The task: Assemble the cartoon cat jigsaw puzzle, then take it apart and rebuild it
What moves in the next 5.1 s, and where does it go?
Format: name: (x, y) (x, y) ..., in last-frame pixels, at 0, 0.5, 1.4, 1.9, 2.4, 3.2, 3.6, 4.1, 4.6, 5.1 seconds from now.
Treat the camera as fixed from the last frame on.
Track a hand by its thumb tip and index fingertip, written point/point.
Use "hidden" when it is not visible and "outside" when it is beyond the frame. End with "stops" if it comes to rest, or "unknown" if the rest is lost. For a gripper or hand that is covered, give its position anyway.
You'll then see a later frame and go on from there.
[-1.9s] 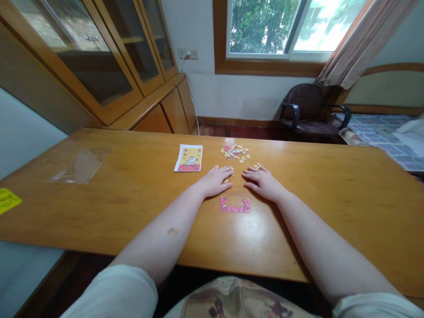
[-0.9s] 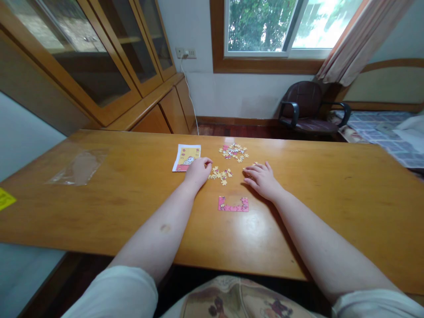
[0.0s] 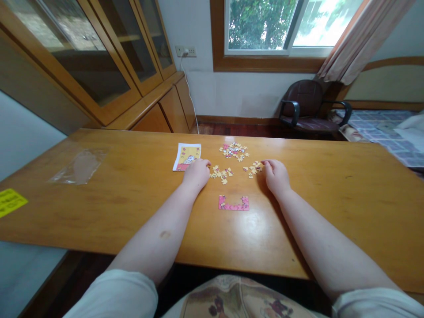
yellow jigsaw edge piece: (224, 181) (224, 181) (224, 181) (228, 185) (227, 185) (227, 185) (227, 185) (227, 185) (229, 186) (231, 186)
left hand: (205, 167)/(211, 166) (226, 178)/(228, 167) (224, 174)/(224, 174) (230, 180)/(235, 175) (231, 179)/(235, 173) (224, 172)/(227, 169) (223, 173)/(227, 170) (218, 167)/(222, 167) (229, 185)/(234, 184) (231, 185)/(235, 183)
right hand: (266, 162)/(260, 165) (265, 162)/(259, 166) (262, 163)/(257, 167) (261, 163)/(256, 167) (261, 163)/(257, 168) (249, 173)/(244, 170) (248, 175)/(243, 171) (264, 166)/(258, 165) stops

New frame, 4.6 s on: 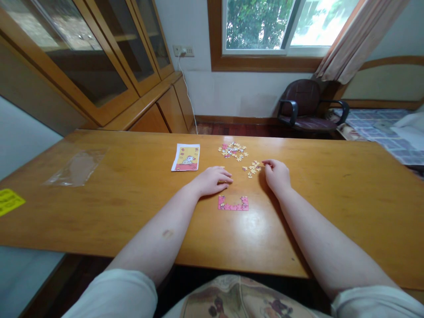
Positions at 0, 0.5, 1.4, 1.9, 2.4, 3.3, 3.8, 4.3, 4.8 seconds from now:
yellow jigsaw edge piece: hidden hidden hidden hidden (251, 176) (252, 182) (251, 185) (249, 187) (248, 188)
left hand: (228, 185)/(233, 184) (230, 185)/(234, 183) (221, 178)/(229, 180) (217, 170)/(223, 169) (217, 170)/(223, 169) (218, 170)/(224, 170) (218, 170)/(224, 170) (219, 171)/(225, 171) (221, 173)/(227, 174)
right hand: (268, 165)/(261, 164) (266, 166)/(260, 164) (263, 169)/(256, 169) (260, 171)/(255, 175) (256, 174)/(257, 175) (253, 180)/(254, 181) (252, 186)/(253, 186) (249, 188)/(249, 188) (249, 189)/(249, 187)

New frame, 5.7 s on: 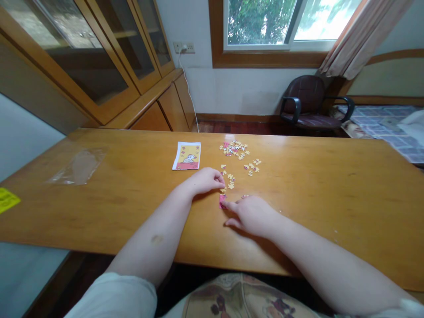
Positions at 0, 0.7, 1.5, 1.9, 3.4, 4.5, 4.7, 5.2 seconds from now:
yellow jigsaw edge piece: (231, 185) (231, 185) (231, 185) (231, 185) (235, 188) (244, 191) stops
left hand: (223, 188)/(223, 187) (222, 190)/(222, 191) (221, 190)/(221, 190) (221, 191)/(221, 191) (234, 189)/(235, 189) (243, 219)/(242, 208) stops
right hand: (227, 223)/(225, 203) (226, 224)/(223, 205) (225, 224)/(223, 203) (226, 224)/(223, 204) (238, 188)/(238, 189) (245, 193)/(246, 194) stops

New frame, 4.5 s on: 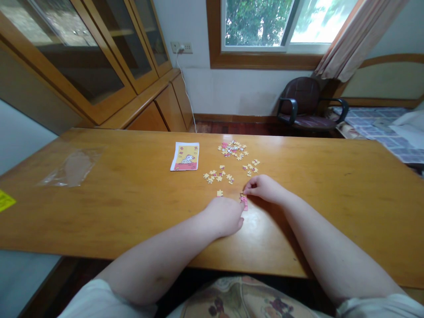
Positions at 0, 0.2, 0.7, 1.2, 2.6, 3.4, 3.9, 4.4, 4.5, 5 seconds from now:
left hand: (242, 219)/(241, 208) (243, 219)/(241, 207) (243, 216)/(240, 209) (222, 206)/(220, 194) (245, 209)/(240, 202) (245, 207)/(241, 199) (220, 213)/(217, 193) (218, 207)/(219, 194) stops
right hand: (244, 193)/(245, 194) (243, 193)/(245, 194) (246, 193)/(247, 194) (248, 196)/(247, 192) (250, 194)/(247, 193) (248, 194)/(247, 194) (247, 211)/(246, 191) (248, 209)/(248, 196) stops

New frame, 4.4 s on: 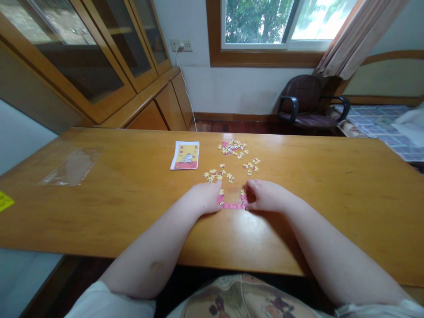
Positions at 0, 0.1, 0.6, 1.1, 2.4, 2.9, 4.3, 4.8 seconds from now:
left hand: (219, 206)/(219, 193) (219, 206)/(219, 192) (219, 206)/(220, 192) (220, 207)/(219, 193) (207, 180)/(210, 178) (210, 176)/(208, 179) (210, 179)/(211, 180) (211, 175)/(219, 174)
right hand: (248, 208)/(248, 195) (248, 207)/(248, 194) (249, 207)/(248, 195) (248, 208)/(248, 194) (246, 175)/(253, 182) (246, 176)/(254, 182) (244, 179)/(246, 182) (236, 192)/(231, 183)

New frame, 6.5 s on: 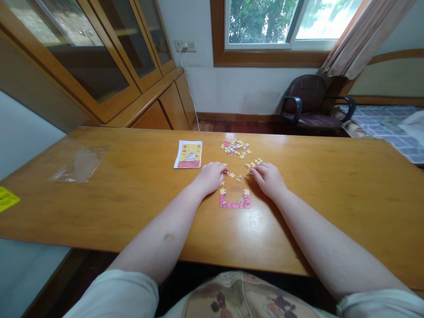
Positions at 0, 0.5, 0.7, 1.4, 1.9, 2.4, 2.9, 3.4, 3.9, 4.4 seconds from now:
left hand: (222, 174)/(228, 173) (221, 176)/(228, 175) (221, 176)/(228, 175) (223, 173)/(223, 173) (223, 172)/(222, 172) (225, 173)/(223, 173) (226, 174)/(225, 173) (215, 166)/(218, 166) (218, 171)/(220, 172) (218, 179)/(219, 182)
right hand: (251, 169)/(251, 175) (251, 170)/(251, 175) (251, 170)/(251, 176) (251, 170)/(252, 176) (251, 170)/(252, 176) (239, 189)/(235, 175) (246, 178)/(242, 175) (246, 179)/(241, 178) stops

